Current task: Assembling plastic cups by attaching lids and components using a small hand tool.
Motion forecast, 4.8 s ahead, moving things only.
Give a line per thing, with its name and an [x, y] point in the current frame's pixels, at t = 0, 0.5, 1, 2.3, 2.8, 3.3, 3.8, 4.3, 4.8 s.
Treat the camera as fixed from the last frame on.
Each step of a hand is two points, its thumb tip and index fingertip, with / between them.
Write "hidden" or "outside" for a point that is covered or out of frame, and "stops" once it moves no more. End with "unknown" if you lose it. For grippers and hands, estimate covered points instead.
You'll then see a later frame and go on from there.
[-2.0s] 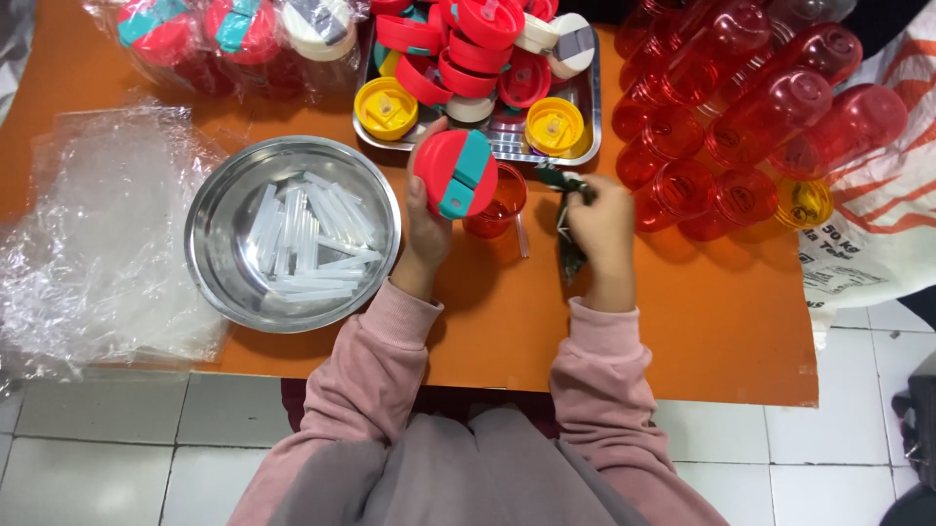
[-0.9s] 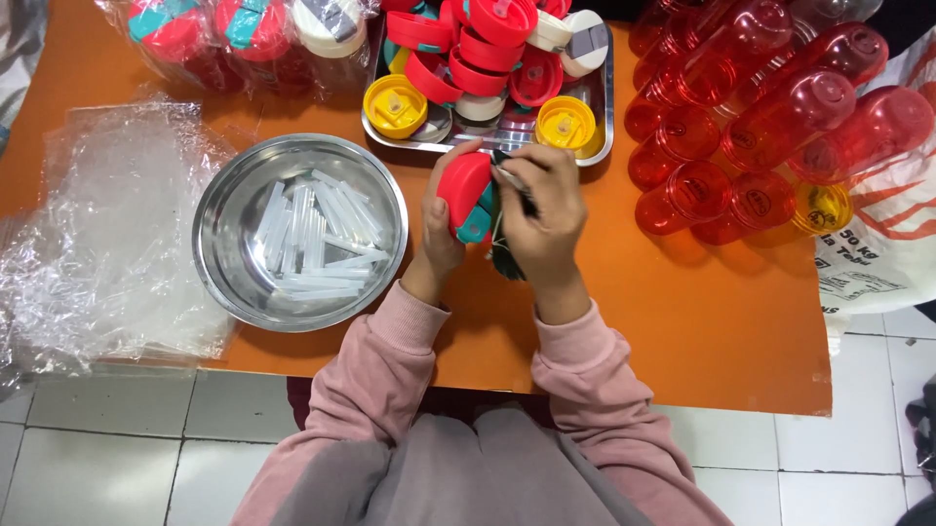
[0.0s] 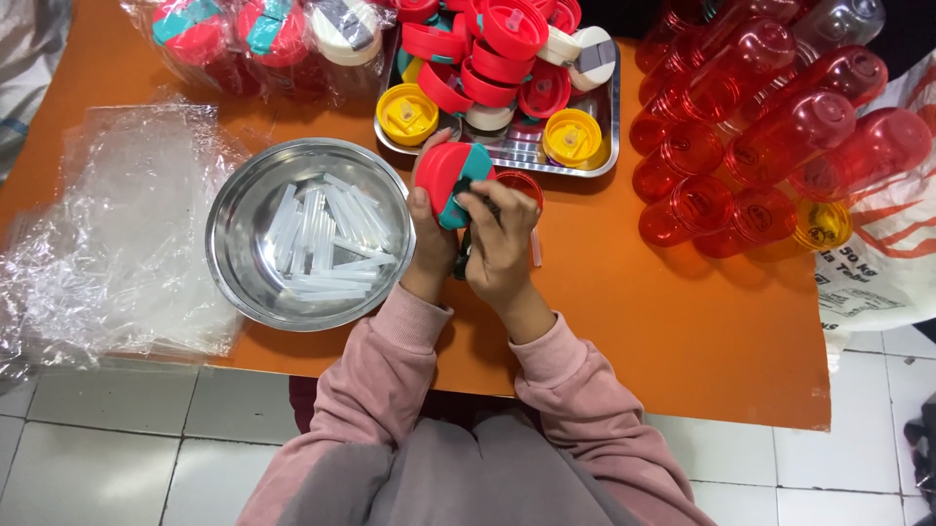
red lid with teal flap: [453, 184] [463, 187] [449, 185] [468, 202] [469, 205] [473, 198] [468, 193] [452, 189] [456, 189]
dark green patterned cloth: [467, 228] [480, 235] [477, 235] [494, 238] [485, 230] [488, 223] [464, 192] [462, 231] [458, 239]
left hand: [414, 193]/[440, 130] [425, 197]/[453, 131] [385, 174]/[424, 145] [428, 181]/[487, 161] [437, 184]/[485, 151] [443, 174]/[491, 151] [429, 195]/[470, 142] [392, 182]/[441, 154] [403, 194]/[452, 149]
right hand: [486, 219]/[458, 195] [501, 218]/[468, 201] [494, 214]/[463, 206] [514, 202]/[501, 188] [502, 209]/[491, 193] [507, 205]/[486, 191] [485, 223]/[452, 204] [484, 225]/[451, 220] [484, 230]/[448, 226]

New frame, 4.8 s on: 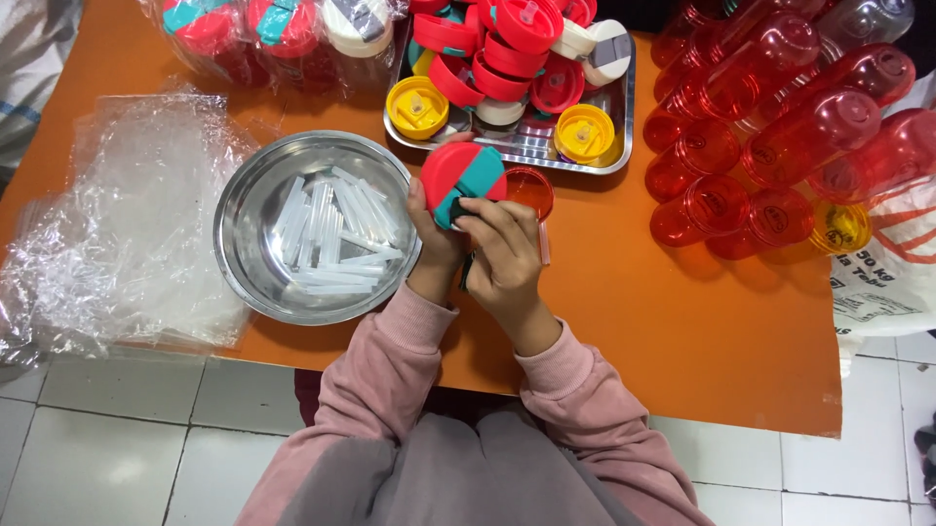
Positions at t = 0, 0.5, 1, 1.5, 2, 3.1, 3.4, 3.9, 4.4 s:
red lid with teal flap: [464, 183] [462, 181] [470, 168] [483, 165] [489, 170] [476, 174] [483, 189] [467, 196] [480, 194]
dark green patterned cloth: [465, 234] [488, 226] [475, 244] [496, 238] [498, 241] [497, 228] [505, 235] [496, 242] [503, 246]
left hand: [411, 188]/[461, 143] [402, 170]/[453, 159] [438, 173]/[485, 152] [441, 176]/[464, 153] [442, 178]/[469, 147] [460, 177]/[470, 133] [472, 197]/[464, 157] [436, 187]/[461, 172] [452, 184]/[470, 152]
right hand: [492, 226]/[455, 221] [514, 213]/[478, 209] [501, 224]/[464, 223] [526, 207]/[497, 195] [526, 208]/[515, 190] [518, 204]/[496, 195] [542, 208]/[518, 202] [520, 216]/[497, 220] [527, 225]/[515, 214]

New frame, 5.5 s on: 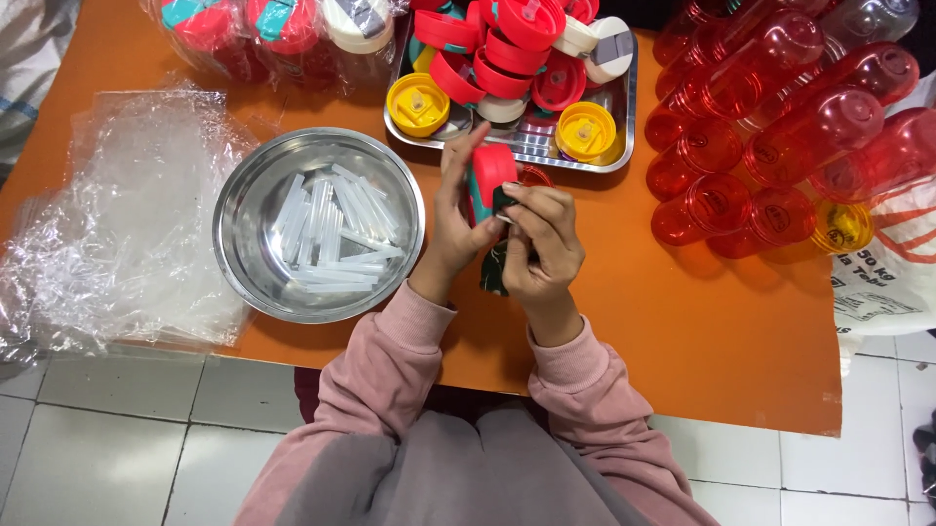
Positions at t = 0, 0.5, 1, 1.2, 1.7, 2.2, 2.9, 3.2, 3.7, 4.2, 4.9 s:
red lid with teal flap: [491, 184] [491, 194] [493, 196] [492, 200] [480, 178] [484, 178] [490, 181] [500, 186] [498, 192] [481, 214] [428, 176]
dark green patterned cloth: [497, 248] [497, 253] [501, 257] [514, 251] [478, 220] [486, 257] [485, 244] [492, 250] [491, 246] [491, 249] [453, 265]
left hand: [499, 226]/[479, 124] [504, 240]/[493, 141] [508, 240]/[495, 139] [513, 246]/[478, 133] [446, 223]/[471, 129] [495, 223]/[441, 142] [477, 231]/[479, 132] [503, 238]/[480, 138] [481, 233]/[501, 161] [451, 222]/[500, 170] [401, 172]/[457, 133]
right hand: [516, 216]/[504, 208] [522, 217]/[506, 207] [527, 217]/[510, 205] [518, 210]/[521, 195] [480, 217]/[474, 225] [512, 217]/[505, 214] [506, 224]/[493, 223] [506, 218]/[508, 213] [505, 223]/[506, 205] [513, 221]/[511, 196] [469, 234]/[454, 227]

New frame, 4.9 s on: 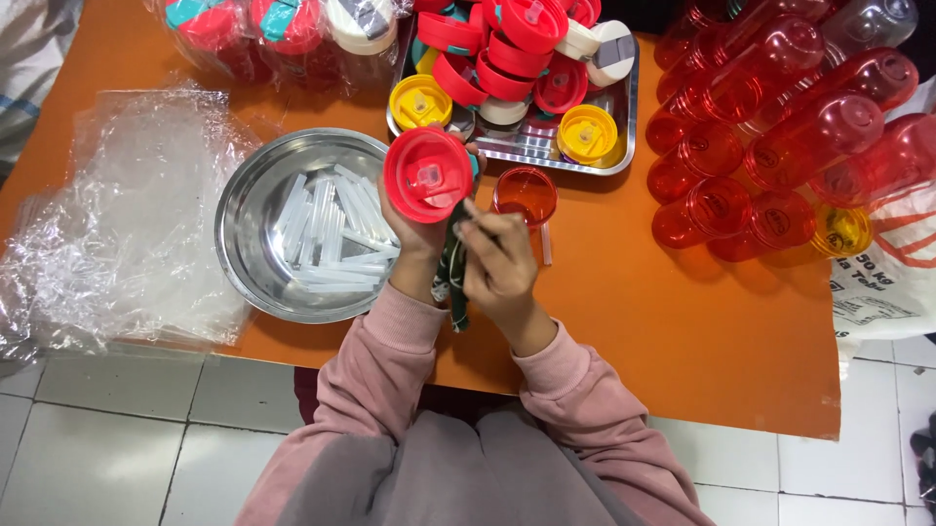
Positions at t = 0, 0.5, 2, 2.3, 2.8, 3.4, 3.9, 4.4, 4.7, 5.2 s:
red lid with teal flap: [430, 174] [457, 167] [469, 183] [473, 184] [473, 184] [474, 185] [482, 191] [461, 175] [460, 178] [453, 179]
dark green patterned cloth: [455, 263] [492, 263] [482, 244] [499, 237] [527, 225] [561, 210] [504, 252] [480, 235] [472, 250] [482, 245]
left hand: [403, 170]/[459, 131] [424, 195]/[439, 123] [478, 174]/[471, 172] [484, 164]/[473, 168] [488, 170]/[476, 176] [484, 174]/[478, 169] [479, 200]/[494, 144] [419, 177]/[441, 129] [417, 182]/[441, 133] [435, 191]/[445, 136]
right hand: [470, 232]/[457, 225] [529, 227]/[505, 212] [472, 226]/[481, 186] [475, 226]/[486, 186] [474, 226]/[488, 185] [478, 226]/[490, 192] [504, 213]/[511, 179] [491, 213]/[482, 201] [484, 205]/[487, 192] [491, 204]/[485, 204]

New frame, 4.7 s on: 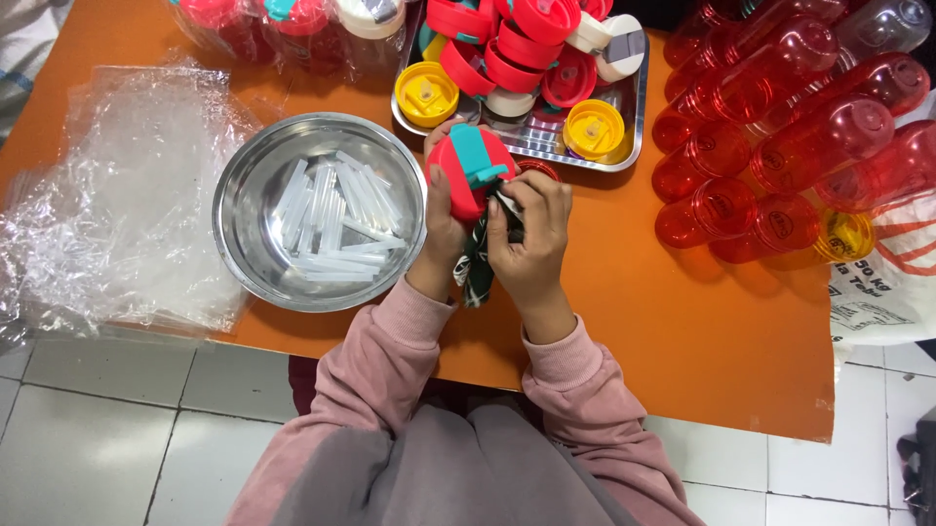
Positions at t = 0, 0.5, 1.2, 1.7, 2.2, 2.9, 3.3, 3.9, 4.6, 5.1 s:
dark green patterned cloth: [483, 245] [492, 240] [480, 249] [490, 240] [525, 226] [481, 257] [509, 225] [496, 222] [498, 232] [507, 228]
left hand: [428, 173]/[453, 125] [448, 184]/[459, 128] [445, 180]/[450, 126] [431, 153]/[460, 124] [414, 154]/[456, 119] [413, 160]/[447, 124] [432, 153]/[468, 133] [448, 174]/[463, 129] [460, 169]/[469, 133] [471, 174]/[483, 134]
right hand: [497, 200]/[500, 187] [503, 199]/[497, 199] [493, 205]/[480, 201] [491, 207]/[472, 217] [544, 196]/[576, 166] [495, 208]/[483, 196] [529, 194]/[534, 185] [499, 202]/[488, 188] [510, 194]/[494, 184] [523, 194]/[509, 179]

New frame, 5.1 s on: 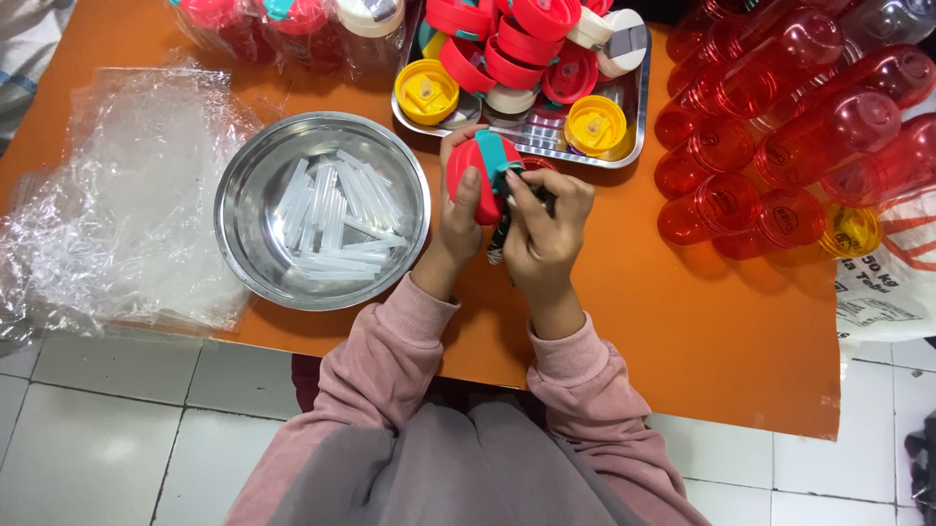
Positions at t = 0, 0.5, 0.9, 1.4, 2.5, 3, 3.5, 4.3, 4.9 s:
red lid with teal flap: [483, 175] [483, 174] [476, 172] [481, 174] [459, 158] [514, 159] [526, 153] [515, 177] [491, 174]
dark green patterned cloth: [503, 224] [497, 227] [500, 231] [503, 239] [510, 257] [498, 271] [502, 265] [539, 227] [494, 234]
left hand: [468, 170]/[480, 130] [479, 169]/[484, 128] [455, 162]/[473, 125] [455, 165]/[477, 128] [443, 172]/[444, 107] [503, 195]/[473, 125] [522, 189]/[481, 109] [494, 175]/[491, 128] [464, 165]/[472, 134]
right hand: [519, 190]/[505, 174] [522, 189]/[497, 173] [527, 186]/[502, 178] [530, 182]/[512, 170] [524, 205]/[507, 183] [522, 196]/[565, 155] [530, 193]/[574, 153] [557, 194]/[587, 174] [496, 199]/[488, 189]

